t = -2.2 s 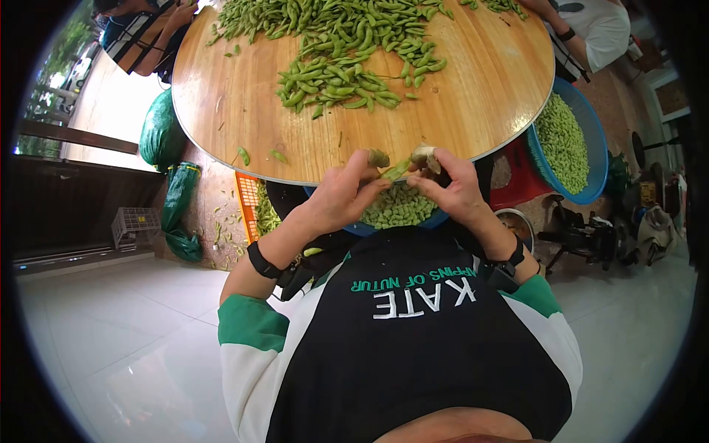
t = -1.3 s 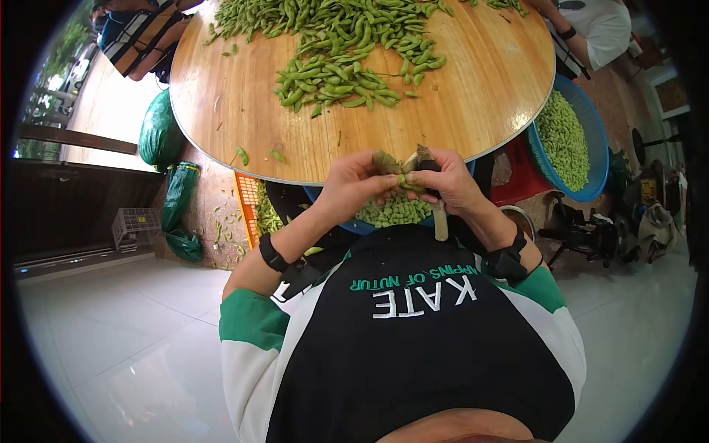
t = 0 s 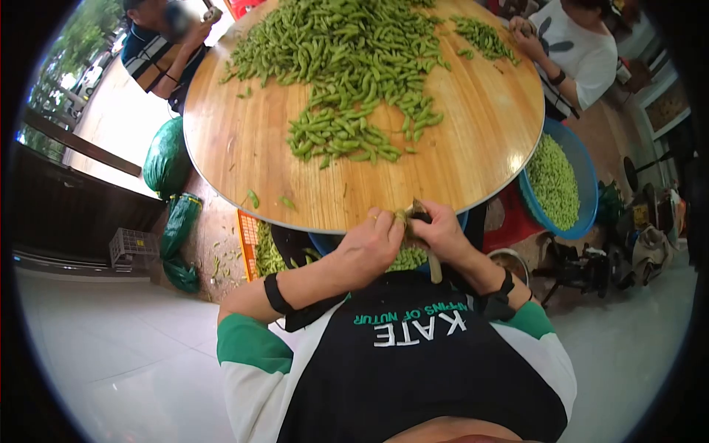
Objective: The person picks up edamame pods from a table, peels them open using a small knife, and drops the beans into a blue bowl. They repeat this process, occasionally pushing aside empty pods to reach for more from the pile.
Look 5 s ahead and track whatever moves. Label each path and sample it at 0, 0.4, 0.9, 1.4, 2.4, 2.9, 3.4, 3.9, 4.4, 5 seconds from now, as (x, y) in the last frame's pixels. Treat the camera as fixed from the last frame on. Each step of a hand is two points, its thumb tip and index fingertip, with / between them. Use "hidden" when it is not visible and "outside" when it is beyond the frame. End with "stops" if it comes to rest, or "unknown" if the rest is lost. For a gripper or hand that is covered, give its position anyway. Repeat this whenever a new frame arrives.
small knife with pale handle: (430, 250) (430, 252) (433, 263) (435, 253) (417, 251) (421, 255) (427, 256) (428, 258) (424, 259) (424, 214)
green edamame pod: (402, 217) (402, 216) (406, 248) (402, 228) hidden hidden hidden hidden hidden hidden
green edamame pod: hidden hidden hidden hidden (380, 192) (387, 194) (392, 198) (397, 195) (400, 188) (405, 206)
left hand: (386, 245)/(392, 229) (385, 237)/(388, 224) (394, 254)/(396, 248) (401, 246)/(392, 234) (366, 198)/(359, 192) (382, 208)/(379, 202) (383, 209)/(381, 199) (387, 205)/(385, 200) (391, 194)/(388, 191) (392, 218)/(389, 215)
right hand: (407, 222)/(404, 222) (407, 216)/(404, 217) (408, 238)/(408, 240) (409, 228)/(409, 225) (400, 204)/(384, 199) (403, 214)/(385, 204) (408, 212)/(390, 204) (413, 204)/(395, 194) (414, 206)/(401, 199) (408, 214)/(413, 189)

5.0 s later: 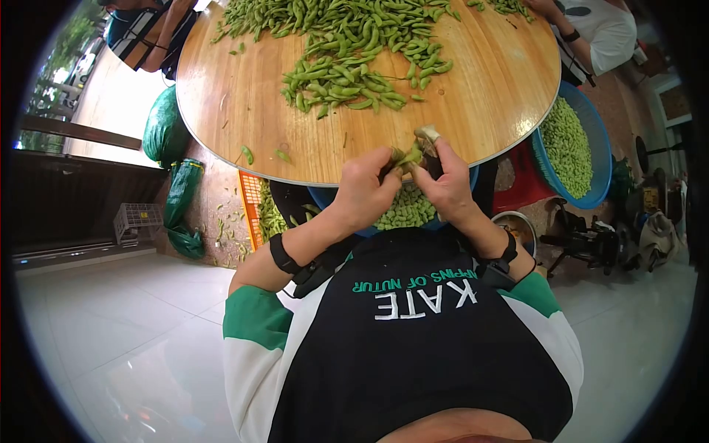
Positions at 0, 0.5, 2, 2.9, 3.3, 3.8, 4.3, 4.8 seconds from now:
small knife with pale handle: (432, 166) (436, 177) (440, 214) (438, 218) (441, 214) (434, 189) (419, 198) (405, 208)
green edamame pod: (410, 156) (412, 168) (407, 164) (405, 165) (408, 164) (409, 184) (349, 168) (334, 150)
left hand: (395, 169)/(393, 166) (404, 185)/(398, 181) (399, 168)/(399, 165) (397, 167)/(400, 166) (399, 163)/(409, 165) (406, 194)/(405, 200) (334, 179)/(343, 165) (323, 155)/(326, 145)
right hand: (413, 165)/(419, 137) (419, 178)/(416, 157) (425, 166)/(409, 145) (418, 178)/(405, 152) (420, 177)/(406, 159) (422, 189)/(421, 173) (430, 153)/(432, 144) (402, 216)/(395, 203)

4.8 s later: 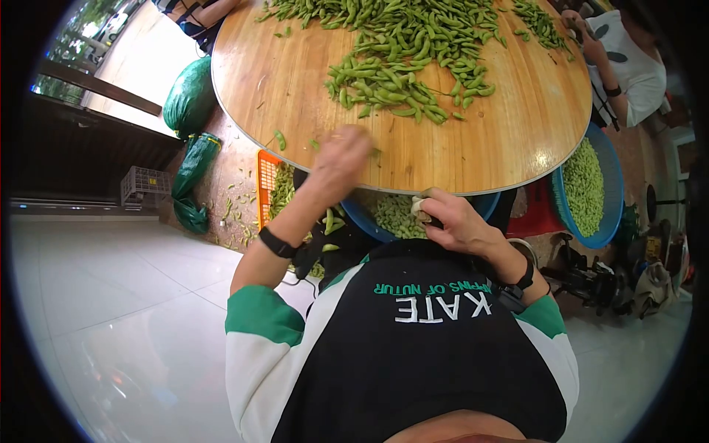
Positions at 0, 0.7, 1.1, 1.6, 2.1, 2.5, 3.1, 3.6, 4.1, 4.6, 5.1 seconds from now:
small knife with pale handle: (434, 220) (477, 194) (478, 194) (478, 194) (473, 199) (454, 211) (457, 217) (458, 222) (459, 232) (461, 235) (458, 198)
green edamame pod: hidden hidden hidden hidden hidden (421, 146) (430, 155) (434, 158) (436, 161) (436, 168) (439, 189)
left hand: (361, 155)/(367, 146) (273, 391)/(325, 400) (275, 401)/(294, 414) (340, 97)/(334, 93) (338, 110)/(334, 100) (413, 149)/(418, 148) (418, 165)/(416, 170) (419, 161)/(423, 165) (428, 171)/(427, 162) (433, 178)/(429, 185) (435, 201)/(424, 200)
right hand: (429, 228)/(425, 214) (471, 159)/(468, 155) (468, 162)/(468, 154) (472, 163)/(465, 149) (470, 166)/(463, 141) (442, 169)/(428, 145) (446, 176)/(428, 151) (448, 179)/(432, 162) (452, 174)/(440, 164) (451, 187)/(438, 182) (442, 198)/(446, 183)

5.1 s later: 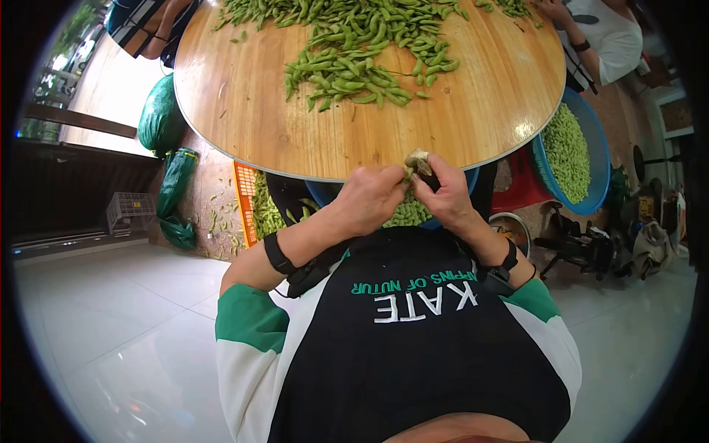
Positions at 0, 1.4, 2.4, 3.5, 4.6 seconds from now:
small knife with pale handle: (430, 181) (424, 199) (431, 208) (436, 218) (428, 196)
green edamame pod: hidden (342, 100) (400, 145) (407, 152) (404, 188)
left hand: (405, 187)/(392, 187) (337, 114)/(333, 106) (387, 153)/(390, 154) (390, 149)/(392, 167) (395, 190)/(399, 195)
right hand: (413, 182)/(414, 166) (405, 162)/(387, 147) (413, 166)/(395, 145) (423, 166)/(408, 159) (411, 193)/(415, 184)

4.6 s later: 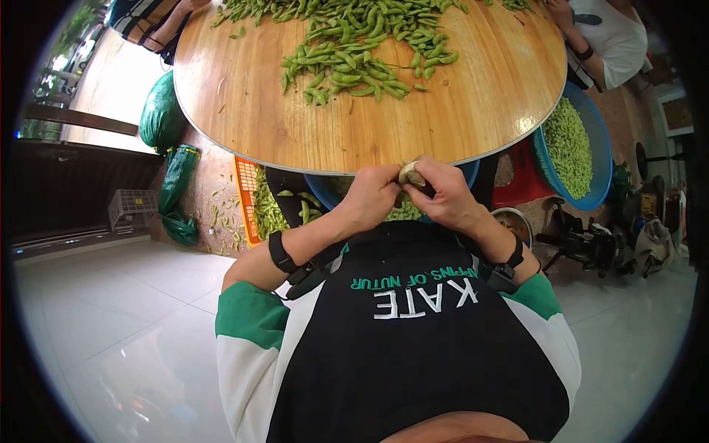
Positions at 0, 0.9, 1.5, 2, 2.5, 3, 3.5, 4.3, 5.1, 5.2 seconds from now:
small knife with pale handle: (425, 188) (438, 196) (430, 201) (434, 203) (440, 213) (443, 210) (434, 165) (421, 185) (423, 200) (420, 202)
green edamame pod: hidden (313, 80) (397, 128) (406, 135) (408, 143) (408, 146) (414, 170) (354, 161) hidden hidden
short green edamame pod: hidden hidden (301, 104) (301, 104) (301, 104) (301, 104) (301, 104) (301, 104) (347, 121) (369, 134)
left hand: (392, 183)/(397, 188) (313, 100)/(315, 88) (385, 133)/(387, 137) (388, 134)/(389, 138) (395, 157)/(392, 144) (396, 151)/(399, 159) (403, 181)/(403, 180) (340, 175)/(344, 164) (340, 122)/(335, 122) (365, 136)/(361, 136)
right hand: (408, 185)/(412, 176) (409, 180)/(400, 170) (415, 151)/(393, 133) (418, 155)/(401, 139) (422, 153)/(409, 149) (423, 160)/(410, 155) (421, 161)/(423, 144) (404, 195)/(407, 182) (402, 158)/(389, 158) (396, 157)/(385, 158)

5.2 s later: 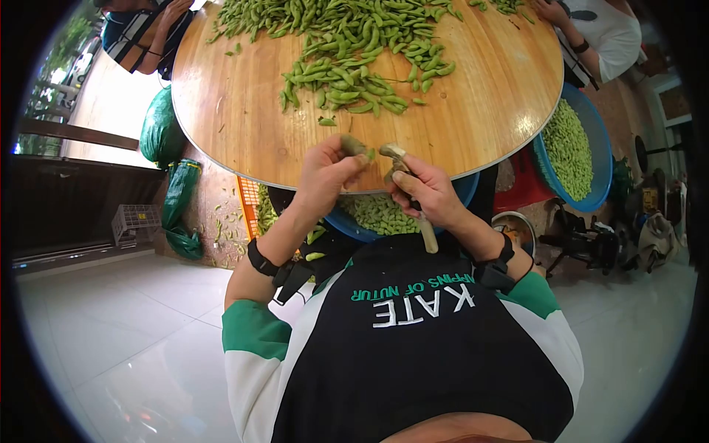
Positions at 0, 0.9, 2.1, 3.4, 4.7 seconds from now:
small knife with pale handle: (422, 219) (427, 221) (429, 181) (428, 215) (431, 185)
short green edamame pod: (369, 155) (391, 174) (399, 166) hidden hidden
small green edamame pod: (327, 122) (327, 122) (327, 122) (380, 174) (398, 167)
left hand: (366, 156)/(362, 156) (382, 170)/(384, 167) (390, 167)/(390, 175) (367, 145)/(372, 142) (391, 168)/(392, 170)
right hand: (397, 176)/(386, 176) (405, 190)/(387, 175) (412, 171)/(415, 157) (403, 171)/(391, 165) (414, 187)/(403, 163)

